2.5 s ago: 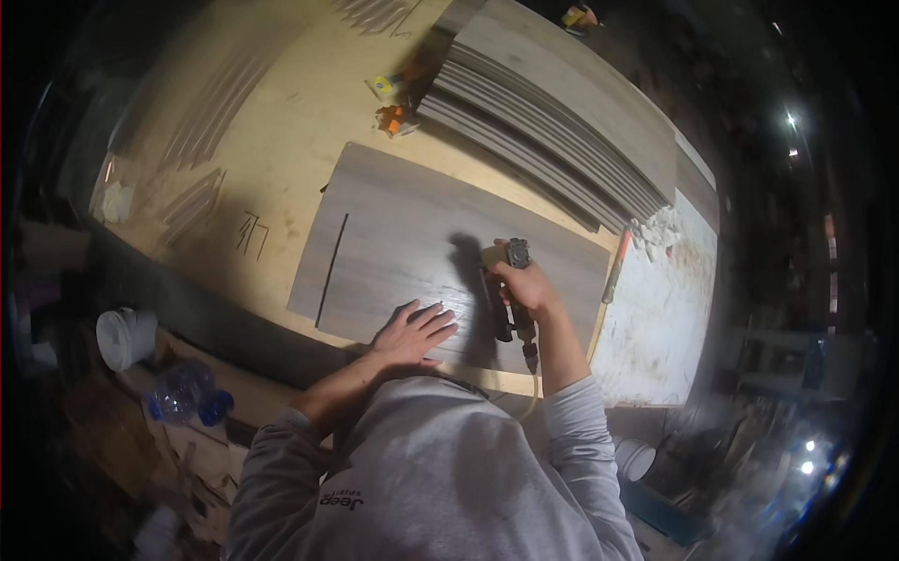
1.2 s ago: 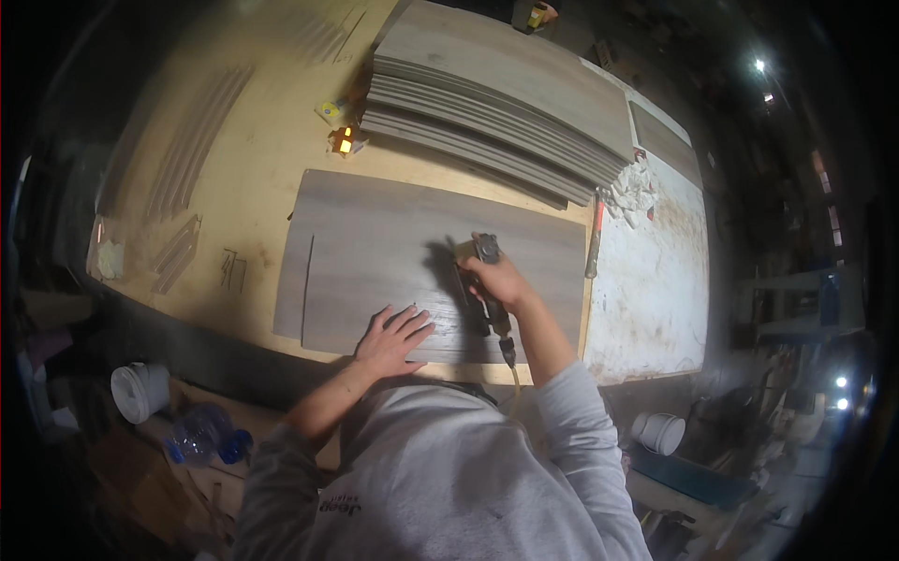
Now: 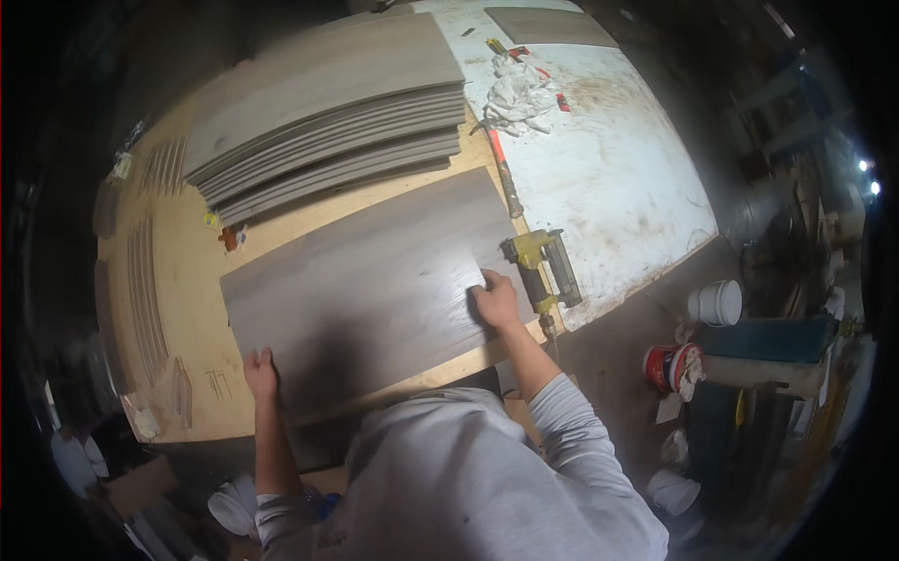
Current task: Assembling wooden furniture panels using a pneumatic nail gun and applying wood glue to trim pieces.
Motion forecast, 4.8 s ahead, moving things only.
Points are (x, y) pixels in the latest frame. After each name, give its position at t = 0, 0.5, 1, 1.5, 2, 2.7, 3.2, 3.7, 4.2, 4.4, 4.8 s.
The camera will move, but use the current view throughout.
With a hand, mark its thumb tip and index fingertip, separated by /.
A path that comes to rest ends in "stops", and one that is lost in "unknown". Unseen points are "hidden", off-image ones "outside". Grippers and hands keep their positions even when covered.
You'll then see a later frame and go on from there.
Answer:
grey wood-grain panel: (377, 325) (415, 329) (582, 280) (631, 230) (620, 168) stops
grey wood-grain panel: (316, 107) (316, 107) (316, 107) (316, 107) (316, 107) (316, 107) (306, 102) (346, 288) (369, 322) (376, 318) (373, 332)
left hand: (267, 350)/(260, 352) (195, 347)/(214, 321) (410, 232)/(451, 220) (525, 315)/(527, 312) (416, 334)/(422, 331) (290, 278)/(273, 261) (252, 169)/(250, 155) (292, 374)/(292, 364) (294, 384)/(272, 367) (300, 376)/(277, 361) (219, 370)/(208, 367)
right hand: (472, 288)/(482, 271) (572, 265)/(549, 260) (668, 369)/(654, 347) (674, 317)/(666, 304) (645, 242)/(666, 239) (429, 331)/(426, 300) (394, 337)/(406, 314) (411, 295)/(408, 286) (485, 303)/(502, 286) (494, 288)/(515, 273) (493, 299)/(512, 276)

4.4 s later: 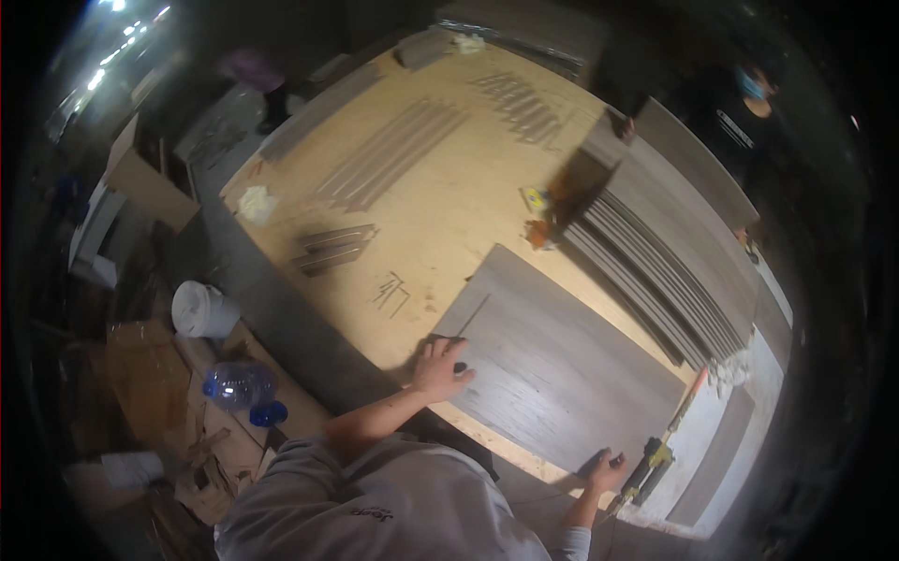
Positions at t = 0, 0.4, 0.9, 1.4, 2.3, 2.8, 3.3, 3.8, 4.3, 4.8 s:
long mitred trim strip: (407, 161) (407, 161) (428, 162) (470, 257) (550, 378) (541, 372) (538, 376) (534, 374) (533, 373) (554, 361)
left hand: (470, 374)/(462, 342) (402, 282)/(393, 267) (399, 220)/(379, 202) (457, 343)/(461, 334) (506, 382)/(526, 357) (525, 373)/(542, 351) (523, 366)/(540, 345) (494, 331)/(494, 305) (474, 315)/(460, 298) (489, 317)/(480, 303)
right hand: (607, 451)/(622, 454) (608, 458)/(630, 457) (572, 402)/(600, 396) (466, 300)/(480, 294) (614, 422)/(638, 411) (623, 414)/(632, 413) (623, 416)/(632, 417) (632, 419)/(635, 418) (633, 417)/(635, 416) (640, 415)/(643, 413)

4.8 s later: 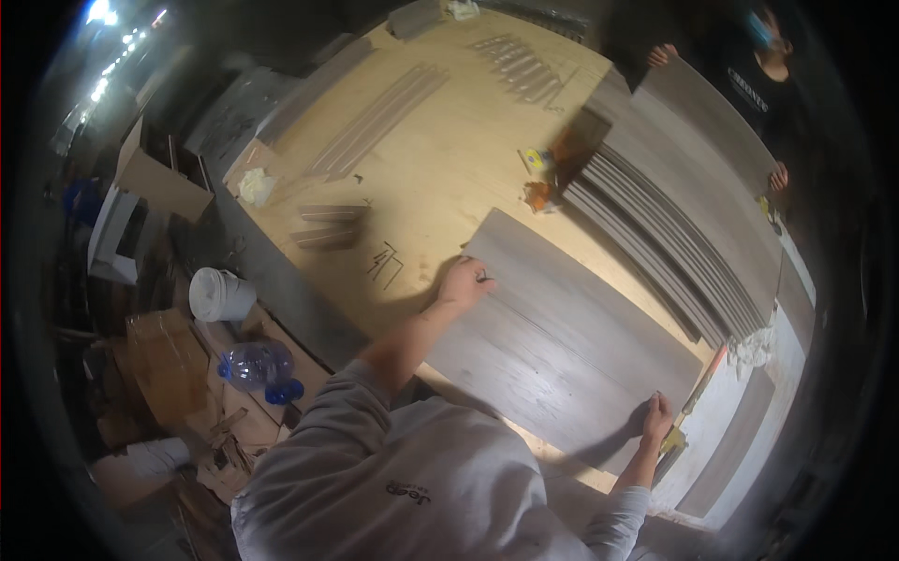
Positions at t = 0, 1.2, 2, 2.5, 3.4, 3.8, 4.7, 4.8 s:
long mitred trim strip: (569, 334) (532, 330) (532, 330) (532, 330) (517, 348) (537, 342) (569, 340) (569, 340)
short mitred trim strip: (330, 240) (553, 370) (597, 446) (630, 436) (635, 420) (636, 421) (627, 438) (627, 438)
left hand: (494, 286)/(484, 272) (518, 404)/(523, 376) (600, 449)/(626, 449) (602, 380)/(612, 371) (607, 393)/(625, 378) (610, 391)/(629, 373) (363, 198)/(349, 187) (353, 192)/(335, 179)
right hand: (655, 397)/(659, 394) (554, 388)/(566, 368) (627, 447)/(610, 417) (631, 431)/(634, 425) (623, 411)/(640, 411) (623, 408)/(641, 408) (533, 392)/(556, 380) (533, 391)/(558, 380)

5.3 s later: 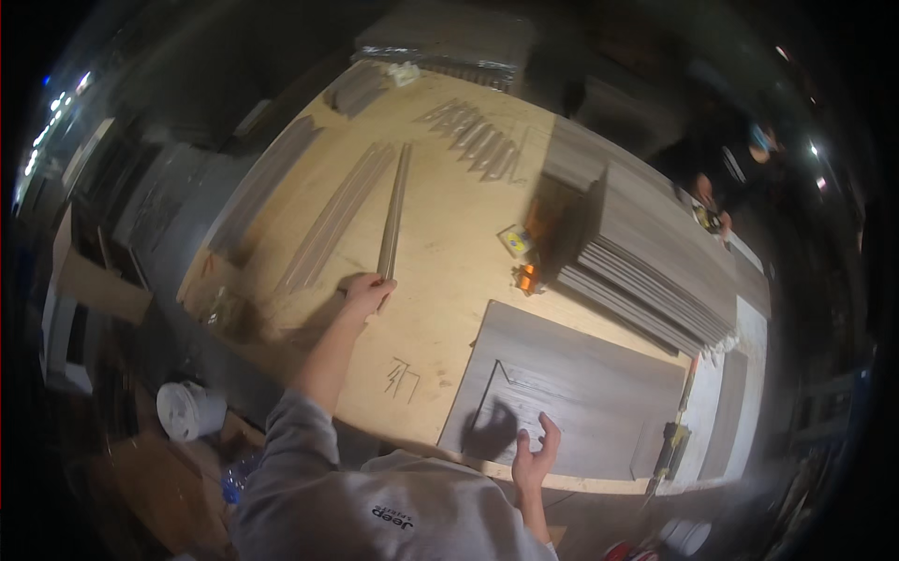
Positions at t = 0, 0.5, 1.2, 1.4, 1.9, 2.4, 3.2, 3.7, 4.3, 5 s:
long mitred trim strip: (393, 224) (603, 430) (585, 470) (582, 474) (587, 469) (590, 471) (591, 469) (584, 463) (549, 454) (560, 467)
short mitred trim strip: (332, 332) (332, 332) (332, 332) (332, 332) (332, 332) (332, 332) (332, 332) (332, 332) (332, 332) (365, 327)
left hand: (394, 292)/(382, 284) (447, 445)/(465, 425) (527, 452)/(554, 443) (506, 459)/(532, 443) (512, 462)/(533, 443) (506, 463)/(531, 446) (510, 463)/(532, 445) (512, 462)/(531, 448) (525, 470)/(544, 451) (357, 352)/(357, 336)
right hand: (523, 435)/(543, 417) (588, 425)/(584, 401) (592, 464)/(563, 461) (607, 474)/(583, 480) (611, 463)/(589, 478) (614, 464)/(590, 483) (613, 460)/(592, 482) (619, 451)/(633, 445) (625, 452)/(639, 444) (592, 425)/(607, 411)

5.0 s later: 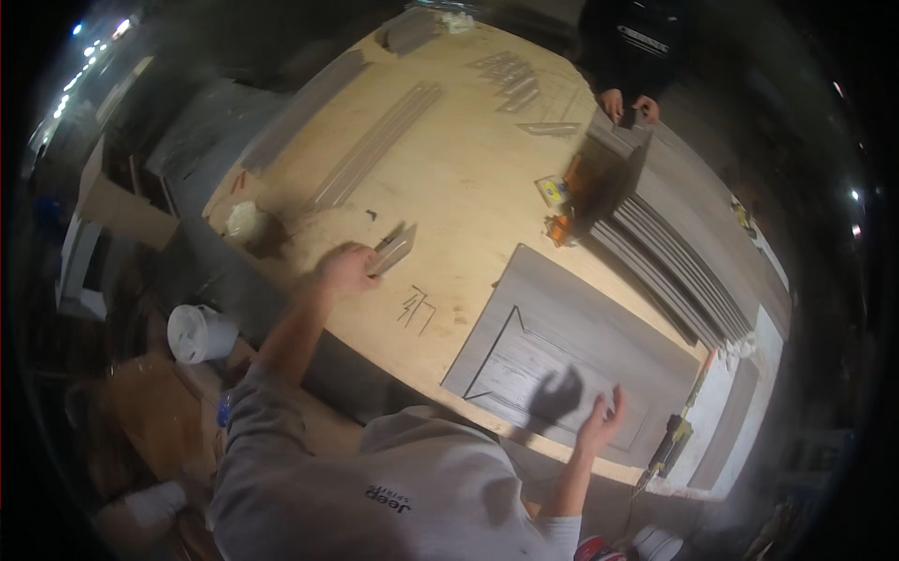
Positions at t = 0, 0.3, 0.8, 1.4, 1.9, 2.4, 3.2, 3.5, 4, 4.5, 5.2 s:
long mitred trim strip: (541, 418) (541, 418) (541, 418) (541, 418) (541, 418) (541, 418) (541, 418) (541, 418) (541, 418) (541, 418) (559, 431)
short mitred trim strip: (386, 252) (497, 300) (547, 369) (557, 372) (515, 366) (493, 339) (493, 337) (492, 346) (491, 343) (493, 347) (487, 338)
left hand: (374, 280)/(376, 264) (501, 345)/(496, 330) (539, 359)/(535, 351) (536, 391)/(542, 368) (496, 396)/(487, 368) (490, 365)/(477, 341) (492, 365)/(477, 341) (469, 405)/(480, 367) (465, 403)/(478, 368) (468, 405)/(478, 369) (462, 345)/(454, 333)
right hand: (599, 396)/(616, 385) (495, 361)/(499, 335) (563, 397)/(529, 375) (565, 410)/(561, 385) (541, 378)/(540, 350) (539, 343)/(544, 318) (540, 343)/(544, 318) (536, 339)/(540, 312) (526, 330)/(528, 306) (547, 355)/(560, 328) (604, 460)/(626, 441)

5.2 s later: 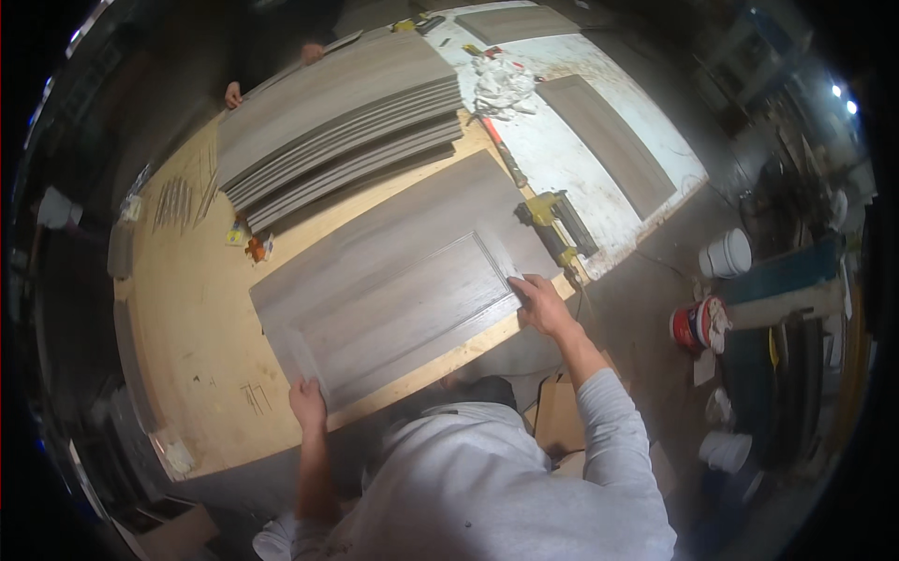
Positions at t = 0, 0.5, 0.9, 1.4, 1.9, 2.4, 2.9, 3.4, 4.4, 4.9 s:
yellow pneumatic nail gun: (555, 226) (555, 226) (555, 226) (555, 226) (560, 232) (531, 386) (506, 375) (506, 376) (538, 399) (506, 400)
grey wood-grain panel: (400, 317) (413, 333) (442, 317) (485, 310) (483, 308) (484, 322) (488, 331) (485, 331) (430, 336) (426, 331)
long mitred trim strip: (379, 278) (387, 292) (373, 291) (394, 283) (394, 276) (400, 272) (401, 270) (400, 270) (321, 334) (324, 330)
short mitred trim strip: (497, 255) (504, 273) (503, 277) (496, 259) (498, 259) (500, 276) (501, 274) (500, 271) (436, 298) (426, 298)
long mitred trim strip: (424, 353) (433, 370) (465, 354) (482, 347) (483, 349) (483, 359) (491, 362) (488, 362) (462, 344) (452, 393)
short mitred trim strip: (301, 365) (304, 377) (317, 380) (365, 382) (436, 383) (438, 379) (456, 386) (452, 387) hidden hidden
left hand: (312, 381)/(306, 378) (310, 394)/(308, 393) (324, 369)/(308, 353) (500, 329)/(513, 297) (500, 325)/(513, 297) (496, 335)/(510, 310) (493, 331)/(508, 307) (493, 332)/(507, 308) (461, 408)/(470, 383) (458, 371)/(460, 340)
right hand: (520, 312)/(511, 279) (527, 321)/(517, 291) (530, 328)/(539, 296) (563, 246)/(572, 229) (546, 244)/(563, 212) (535, 401)/(539, 370) (495, 391)/(516, 361) (496, 391)/(516, 361) (549, 416)/(551, 388) (505, 422)/(513, 383)

